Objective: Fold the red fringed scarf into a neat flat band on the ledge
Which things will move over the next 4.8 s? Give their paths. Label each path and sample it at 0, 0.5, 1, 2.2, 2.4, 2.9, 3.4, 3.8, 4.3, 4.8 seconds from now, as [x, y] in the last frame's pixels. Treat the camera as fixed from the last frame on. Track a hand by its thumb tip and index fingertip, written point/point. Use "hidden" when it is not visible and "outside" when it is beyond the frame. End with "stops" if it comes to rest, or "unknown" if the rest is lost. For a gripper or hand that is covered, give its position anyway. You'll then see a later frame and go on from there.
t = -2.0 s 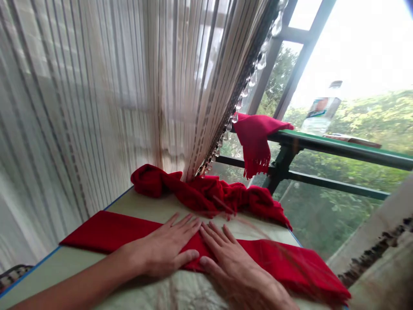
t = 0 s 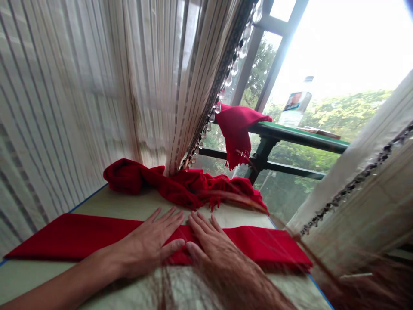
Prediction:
folded red scarf: [181, 241] [181, 240] [173, 243] [181, 244] [186, 241] [188, 241] [187, 241] [190, 242] [188, 242] [182, 242]
left hand: [181, 245]/[187, 217] [183, 252]/[190, 220] [177, 263]/[189, 223] [182, 255]/[194, 224] [183, 255]/[194, 221] [184, 253]/[195, 221] [183, 254]/[194, 224] [184, 255]/[195, 224] [185, 255]/[195, 224] [185, 262]/[192, 219]
right hand: [186, 247]/[188, 218] [187, 237]/[185, 208] [164, 269]/[169, 223] [188, 229]/[194, 207] [195, 221]/[200, 205] [200, 223]/[206, 208] [198, 226]/[202, 209] [203, 222]/[207, 207] [198, 226]/[203, 209] [188, 238]/[194, 211]

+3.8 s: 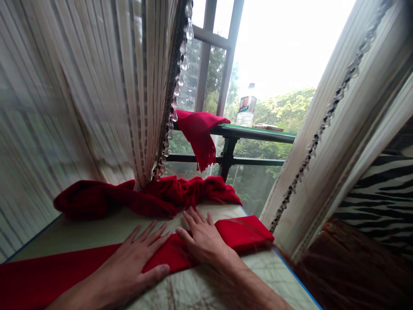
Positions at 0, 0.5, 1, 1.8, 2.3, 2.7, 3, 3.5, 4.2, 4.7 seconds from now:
folded red scarf: [166, 254] [165, 255] [157, 257] [155, 260] [157, 258] [158, 257] [157, 256] [157, 259] [159, 258] [153, 260]
left hand: [161, 269]/[171, 234] [162, 269]/[171, 234] [163, 276]/[167, 230] [165, 282]/[166, 226] [164, 280]/[165, 228] [165, 280]/[164, 229] [165, 279]/[166, 229] [163, 282]/[167, 228] [162, 249]/[166, 228] [153, 252]/[161, 231]
right hand: [177, 231]/[182, 213] [171, 236]/[178, 216] [162, 251]/[168, 222] [154, 260]/[161, 225] [165, 247]/[170, 221] [175, 232]/[181, 214] [179, 228]/[186, 211] [159, 252]/[167, 220] [163, 253]/[163, 228] [152, 273]/[154, 232]

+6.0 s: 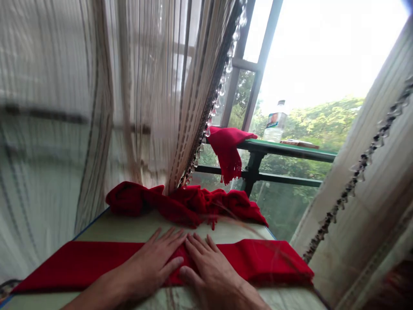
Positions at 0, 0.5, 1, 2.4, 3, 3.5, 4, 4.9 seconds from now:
folded red scarf: [181, 261] [180, 265] [181, 264] [177, 269] [183, 267] stops
left hand: [182, 260]/[188, 236] [182, 254]/[189, 227] [183, 262]/[186, 238] [162, 249]/[151, 252] [167, 248]/[155, 254] [171, 244]/[155, 254] [172, 245]/[156, 254] [171, 249]/[156, 257]
right hand: [180, 274]/[182, 238] [184, 265]/[187, 234] [182, 273]/[186, 241] [203, 244]/[220, 256] [203, 247]/[218, 255] [201, 250]/[217, 259] stops

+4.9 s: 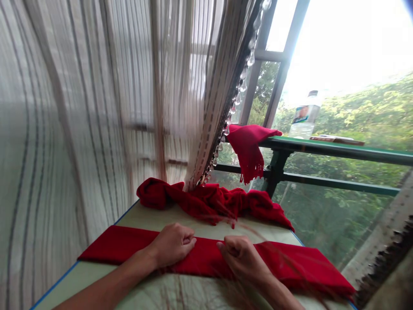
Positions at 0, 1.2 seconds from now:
left hand: [193, 240]/[181, 245] [208, 262]/[211, 233]
right hand: [221, 244]/[238, 256] [207, 270]/[206, 233]

